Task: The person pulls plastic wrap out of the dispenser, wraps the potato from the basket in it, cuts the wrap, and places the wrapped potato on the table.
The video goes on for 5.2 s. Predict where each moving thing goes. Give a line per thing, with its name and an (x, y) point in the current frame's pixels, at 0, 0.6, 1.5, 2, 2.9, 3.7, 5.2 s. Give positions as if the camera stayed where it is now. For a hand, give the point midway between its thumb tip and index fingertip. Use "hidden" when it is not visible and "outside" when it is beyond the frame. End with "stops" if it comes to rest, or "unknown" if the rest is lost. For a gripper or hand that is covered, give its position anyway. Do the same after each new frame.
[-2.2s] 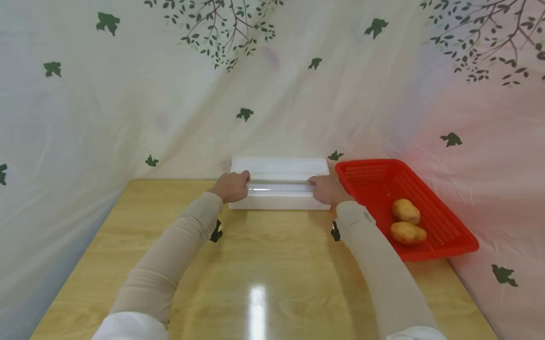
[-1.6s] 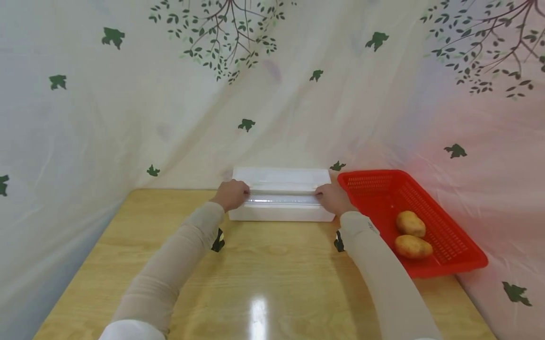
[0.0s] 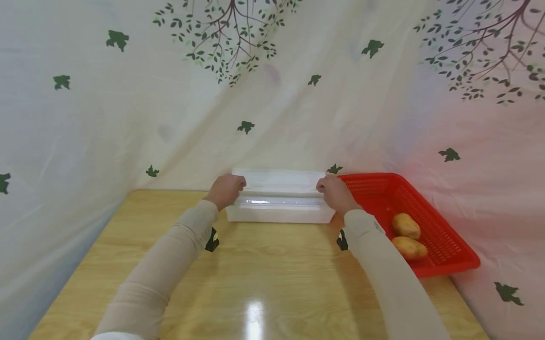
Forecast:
clear plastic wrap sheet: (281, 191) (282, 187) (283, 180) (284, 176) (286, 170) (286, 175) (289, 238)
left hand: (243, 186) (242, 179) (240, 162) (240, 153) (238, 144) (236, 149) (233, 270)
right hand: (320, 190) (324, 183) (331, 170) (334, 161) (341, 151) (349, 153) (353, 269)

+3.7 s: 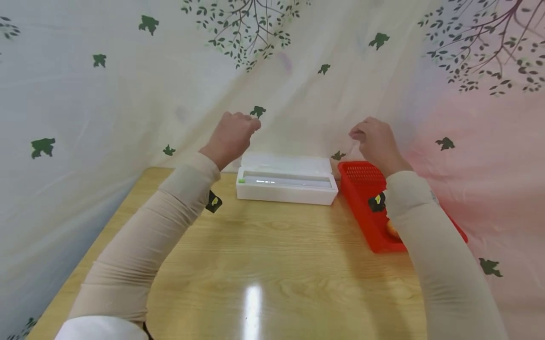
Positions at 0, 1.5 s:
clear plastic wrap sheet: (296, 155) (298, 210)
left hand: (253, 130) (249, 235)
right hand: (354, 137) (354, 239)

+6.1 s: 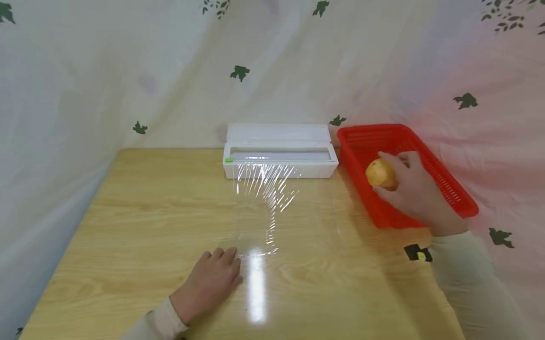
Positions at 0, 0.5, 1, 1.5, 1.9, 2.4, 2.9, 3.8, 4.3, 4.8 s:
oblong yellow potato: (383, 174) (290, 228) (285, 229) (284, 228) (284, 227) (283, 228) (284, 227) (281, 225) stops
left hand: (240, 272) (238, 272) (235, 258) (234, 255) (237, 242) (242, 239) (239, 235) (242, 219) (240, 231) (276, 226)
right hand: (375, 176) (288, 228) (284, 232) (287, 232) (288, 233) (287, 235) (289, 237) (284, 231) (285, 227) (284, 227)

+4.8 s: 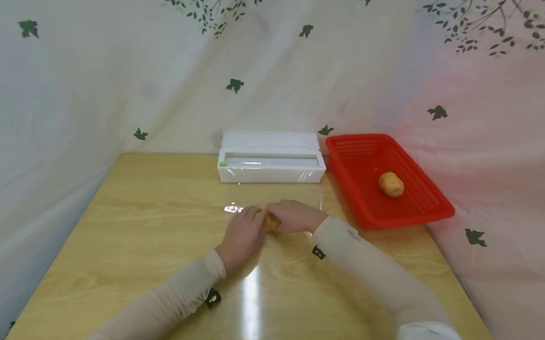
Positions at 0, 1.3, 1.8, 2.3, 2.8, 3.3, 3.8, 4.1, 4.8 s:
clear plastic wrap sheet: (272, 199) (274, 198) (274, 196) (274, 196) (273, 196) (273, 193) (274, 190) stops
oblong yellow potato: (272, 221) (279, 218) (278, 212) (275, 212) (272, 211) (270, 209) (276, 203) (277, 204) (271, 201)
left hand: (266, 224) (277, 217) (275, 210) (273, 207) (273, 205) (270, 203) (271, 201) (275, 201) (274, 196)
right hand: (274, 225) (299, 220) (298, 209) (304, 194) (280, 214) (276, 210) (277, 201) (277, 200) (270, 197)

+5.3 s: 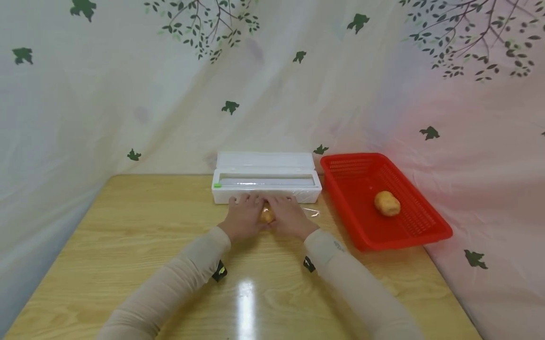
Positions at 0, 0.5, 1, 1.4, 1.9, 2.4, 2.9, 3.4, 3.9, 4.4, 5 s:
clear plastic wrap sheet: (268, 206) (271, 199) (269, 198) (270, 198) (267, 199) (242, 203) (242, 203) (242, 203) (242, 203) (242, 203) (258, 208)
left hand: (270, 212) (271, 204) (272, 205) (271, 205) (270, 208) (226, 185) (225, 188) (224, 188) (226, 187) (226, 187) (230, 192)
right hand: (263, 210) (266, 205) (268, 201) (270, 203) (268, 206) (247, 186) (222, 189) (231, 188) (287, 186) (312, 187) (298, 189)

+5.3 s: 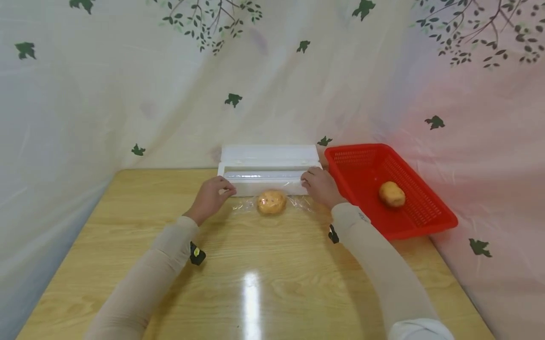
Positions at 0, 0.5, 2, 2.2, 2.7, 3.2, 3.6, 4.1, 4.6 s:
clear plastic wrap sheet: (271, 198) (270, 200) (277, 194) (279, 196) (289, 208) (290, 216) (283, 246) (280, 252) (299, 248)
oblong yellow potato: (272, 202) (272, 204) (271, 200) (272, 200) (277, 209) (276, 214) (278, 229) (281, 238) (290, 231)
left hand: (236, 192) (236, 197) (248, 203) (265, 204) (275, 211) (278, 211) (283, 225) (283, 241) (288, 237)
right hand: (301, 182) (278, 189) (292, 201) (278, 200) (281, 209) (305, 200) (278, 220) (276, 235) (284, 227)

